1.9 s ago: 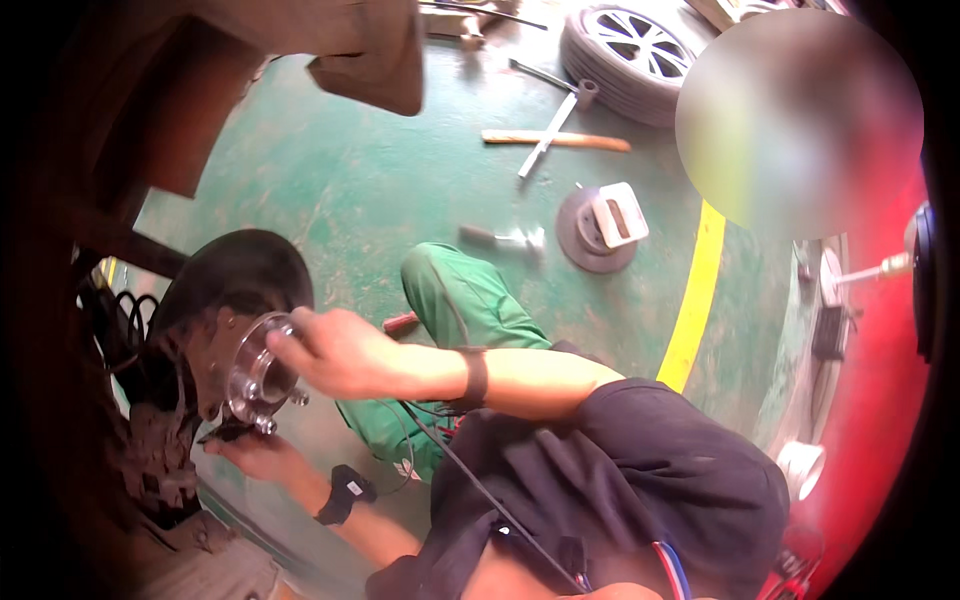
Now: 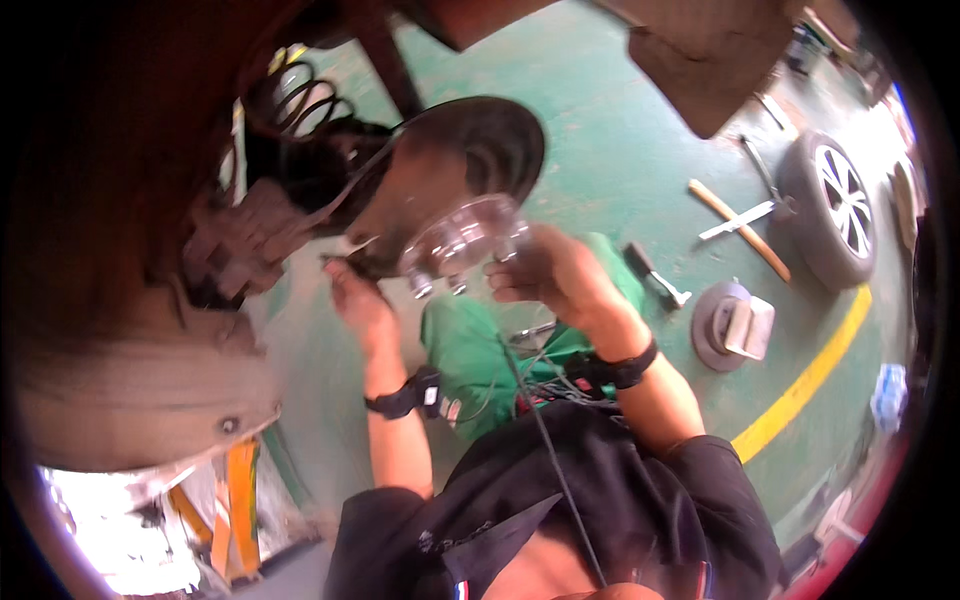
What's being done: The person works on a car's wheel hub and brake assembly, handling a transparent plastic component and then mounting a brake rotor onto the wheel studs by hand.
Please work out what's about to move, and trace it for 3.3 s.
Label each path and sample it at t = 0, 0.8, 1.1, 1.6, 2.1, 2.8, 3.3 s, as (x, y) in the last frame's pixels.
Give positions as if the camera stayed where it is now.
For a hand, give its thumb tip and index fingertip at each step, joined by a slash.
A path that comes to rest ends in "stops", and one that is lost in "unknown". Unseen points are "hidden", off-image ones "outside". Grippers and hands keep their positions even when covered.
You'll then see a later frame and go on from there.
left hand: (326, 264)/(343, 254) (334, 260)/(364, 252) (337, 259)/(366, 247) (341, 258)/(364, 244) (345, 256)/(373, 256) (347, 255)/(375, 250) (349, 255)/(369, 242)

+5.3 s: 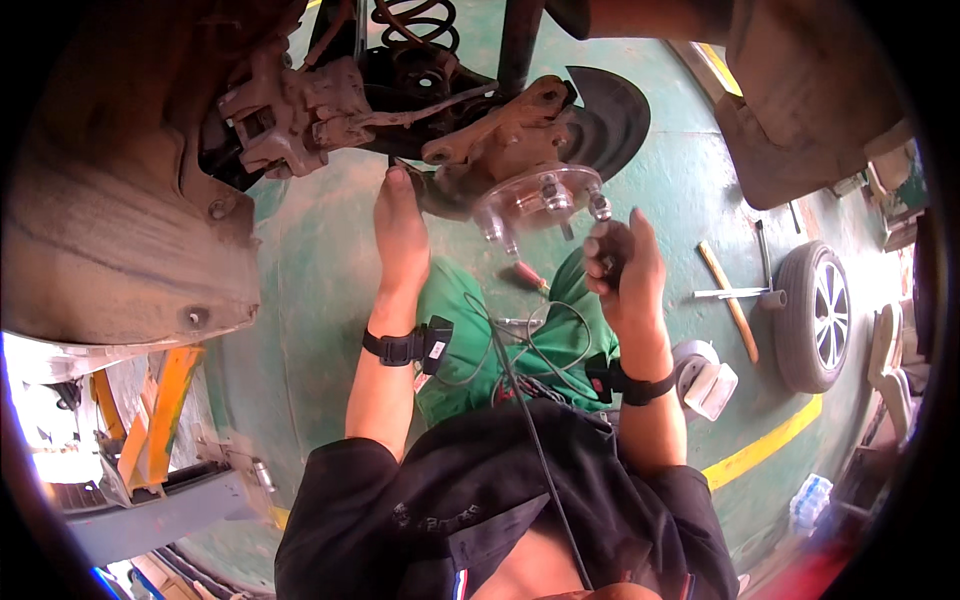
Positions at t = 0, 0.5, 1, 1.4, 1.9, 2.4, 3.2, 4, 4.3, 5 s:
bunch of chrome lug nuts: (606, 261) (600, 253) (612, 252) (616, 256) (608, 251) (605, 228) (609, 224) (608, 231) (607, 247) (533, 276)
right hand: (629, 219)/(597, 240) (621, 196)/(580, 222) (630, 204)/(602, 221) (628, 203)/(598, 222) (614, 205)/(598, 234) (623, 203)/(600, 223) (633, 201)/(598, 222) (628, 203)/(599, 223) (619, 212)/(604, 237) (531, 255)/(507, 249)

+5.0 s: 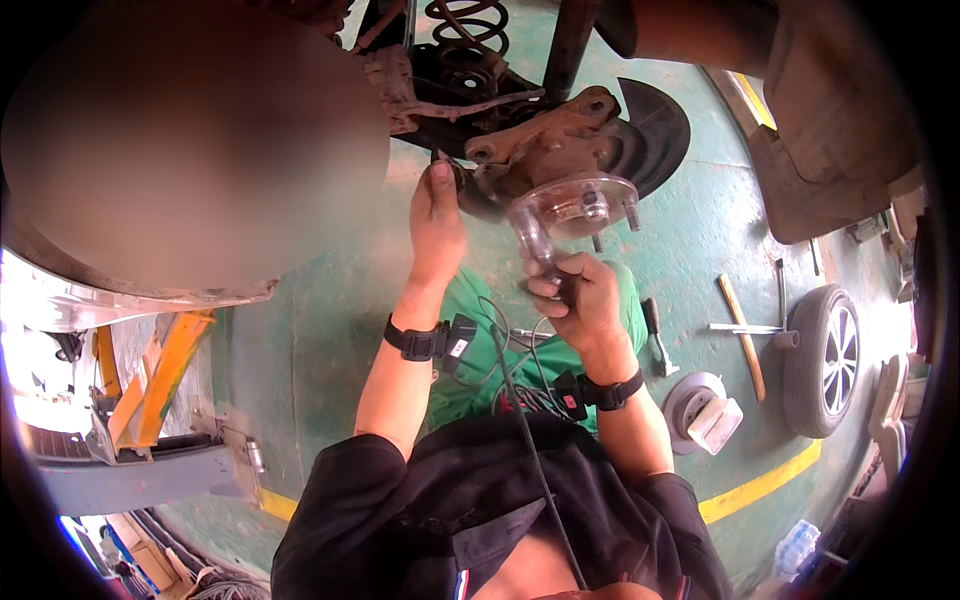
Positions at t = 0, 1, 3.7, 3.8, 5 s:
bunch of chrome lug nuts: (561, 285) (561, 258) (540, 281) (534, 284) (544, 290)
left hand: (442, 164)/(455, 164) (466, 161)/(471, 166) (438, 173)/(447, 174) (434, 175)/(446, 176) (444, 170)/(450, 173)
right hand: (562, 264)/(539, 255) (567, 264)/(551, 249) (557, 244)/(530, 255) (552, 245)/(526, 253) (559, 250)/(538, 263)

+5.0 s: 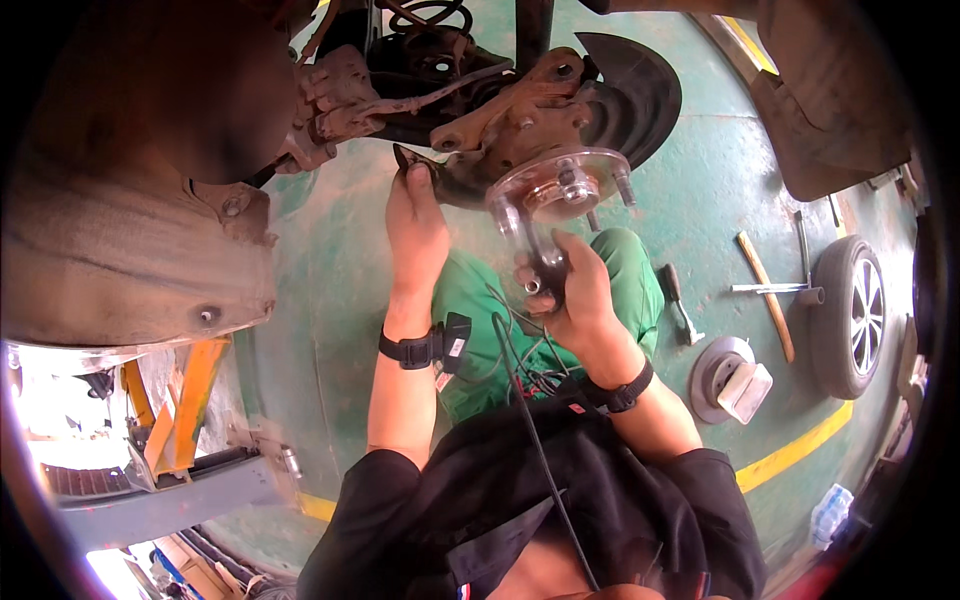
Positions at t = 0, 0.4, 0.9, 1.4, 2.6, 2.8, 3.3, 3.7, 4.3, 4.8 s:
bunch of chrome lug nuts: (542, 277) (585, 294) (597, 270) (680, 257) (649, 269) (623, 280) (626, 288) (629, 295) hidden hidden
left hand: (417, 167)/(428, 167) (418, 173)/(429, 172) (420, 171)/(428, 169) (443, 182)/(441, 186) (491, 236)/(437, 166) (504, 224)/(448, 158) (495, 238)/(434, 168) (499, 235)/(433, 167) (498, 248)/(428, 171) (504, 229)/(433, 160)
right hand: (552, 232)/(531, 249) (605, 216)/(563, 254) (620, 181)/(565, 211) (718, 175)/(662, 176) (645, 173)/(595, 204) (640, 179)/(590, 200) (696, 184)/(640, 170) (635, 210)/(598, 185) (672, 199)/(633, 159) (613, 253)/(587, 188)

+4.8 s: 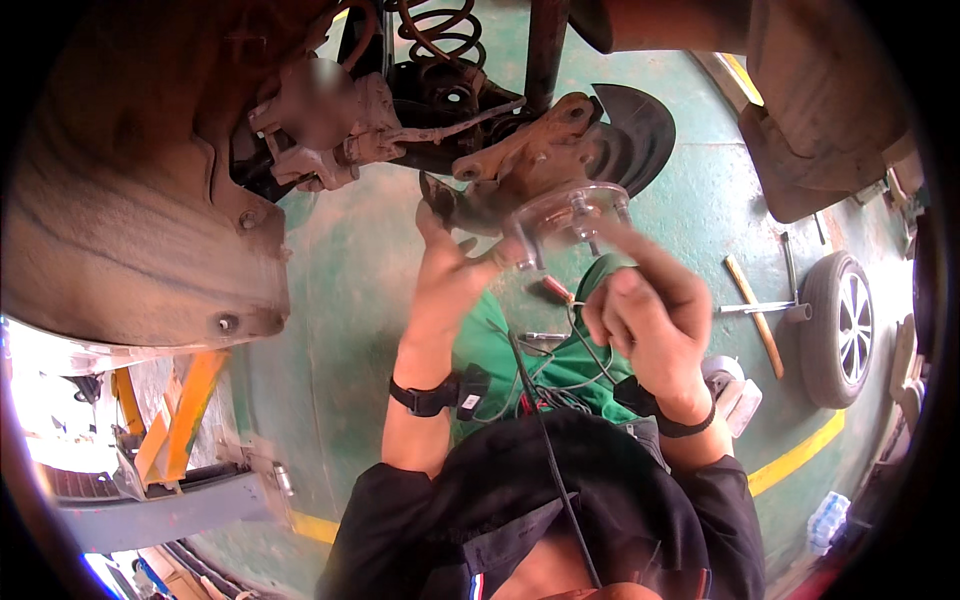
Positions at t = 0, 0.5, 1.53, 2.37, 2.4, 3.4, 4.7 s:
bunch of chrome lug nuts: hidden hidden (634, 287) (602, 297) (597, 300) (590, 290) (609, 278)
left hand: (517, 254)/(449, 188) (514, 269)/(441, 193) (440, 169)/(452, 166) (448, 173)/(463, 184) (448, 173)/(464, 185) (458, 173)/(465, 180) (455, 170)/(462, 174)
right hand: (619, 273)/(595, 219) (615, 258)/(611, 211) (653, 216)/(608, 236) (619, 225)/(579, 249) (611, 224)/(572, 251) (601, 214)/(565, 238) (614, 212)/(587, 224)

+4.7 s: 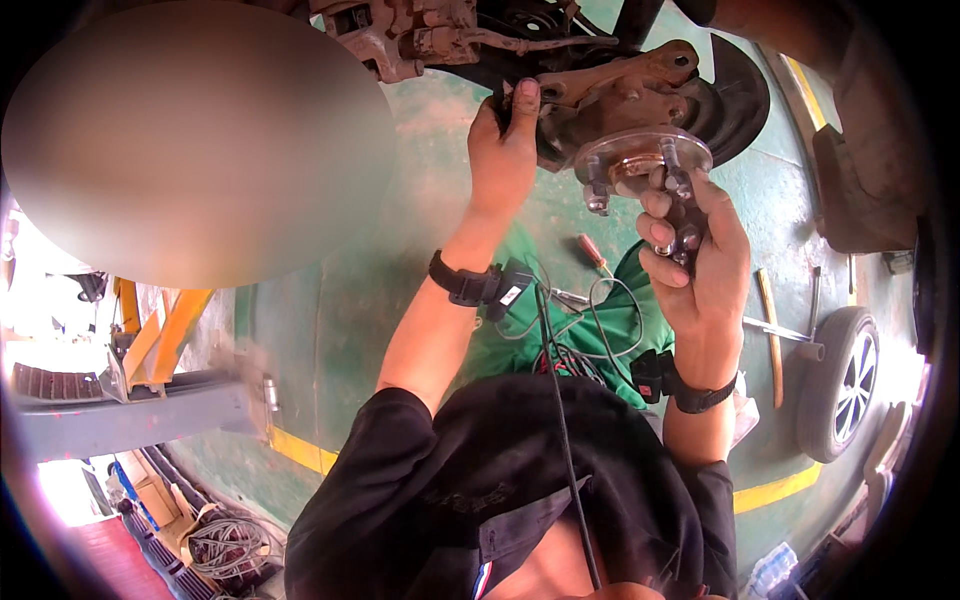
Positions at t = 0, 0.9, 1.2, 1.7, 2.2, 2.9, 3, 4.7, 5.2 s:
bunch of chrome lug nuts: (679, 240) (606, 256) (608, 258) (598, 252) (618, 256) (767, 301) (747, 339) (684, 369) (684, 369)
gray brake rotor: (737, 401) (737, 401) (737, 401) (737, 401) (737, 401) (737, 401) (737, 401) (737, 401) (785, 356)
left hand: (531, 87)/(534, 98) (526, 90)/(526, 94) (525, 89)/(527, 96) (512, 88)/(526, 94) (515, 89)/(515, 95) (460, 84)/(485, 97) (481, 97)/(472, 97) (535, 97)/(529, 87) (485, 86)/(493, 84)
right hand: (699, 173)/(669, 176) (631, 185)/(584, 205) (629, 186)/(586, 201) (615, 185)/(583, 206) (630, 201)/(605, 209) (781, 285)/(771, 282) (759, 322)/(752, 323) (708, 432)/(696, 424) (716, 380)/(704, 386)

